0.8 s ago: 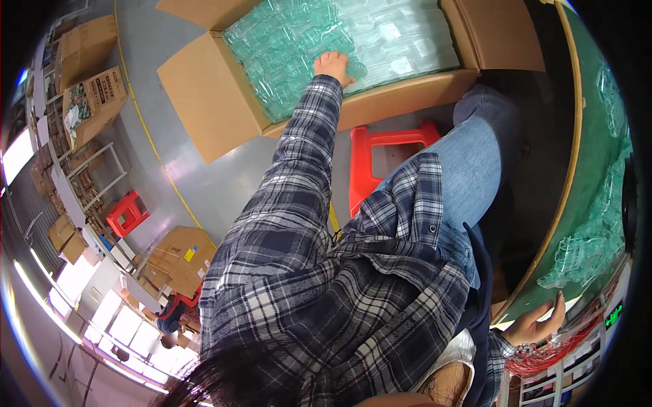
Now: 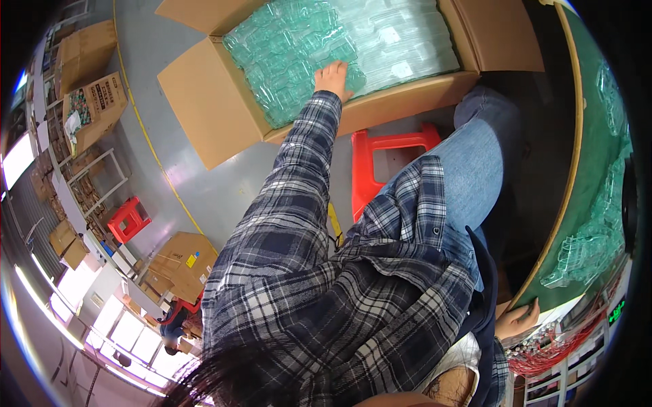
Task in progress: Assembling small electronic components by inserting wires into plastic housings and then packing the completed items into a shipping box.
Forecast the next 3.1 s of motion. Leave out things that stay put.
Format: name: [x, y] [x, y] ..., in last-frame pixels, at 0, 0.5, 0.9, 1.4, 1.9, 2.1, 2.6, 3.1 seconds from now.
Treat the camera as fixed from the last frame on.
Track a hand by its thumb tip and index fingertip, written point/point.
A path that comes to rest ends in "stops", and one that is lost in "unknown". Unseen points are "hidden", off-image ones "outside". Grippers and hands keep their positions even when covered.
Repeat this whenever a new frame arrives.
stack of clear green plastic housings: [350, 78] [351, 81] [350, 64] [363, 65] [347, 69] [334, 10] hidden hidden
left hand: [348, 95]/[343, 65] [350, 96]/[343, 69] [353, 82]/[341, 58] [358, 84]/[358, 56] [347, 85]/[348, 58] [350, 20]/[322, 1] unknown
right hand: [526, 308]/[536, 299] [527, 308]/[536, 299] [526, 309]/[536, 300] [524, 311]/[534, 301] [515, 302]/[526, 294] [514, 300]/[524, 293] [513, 295]/[523, 289] [494, 287]/[525, 278]

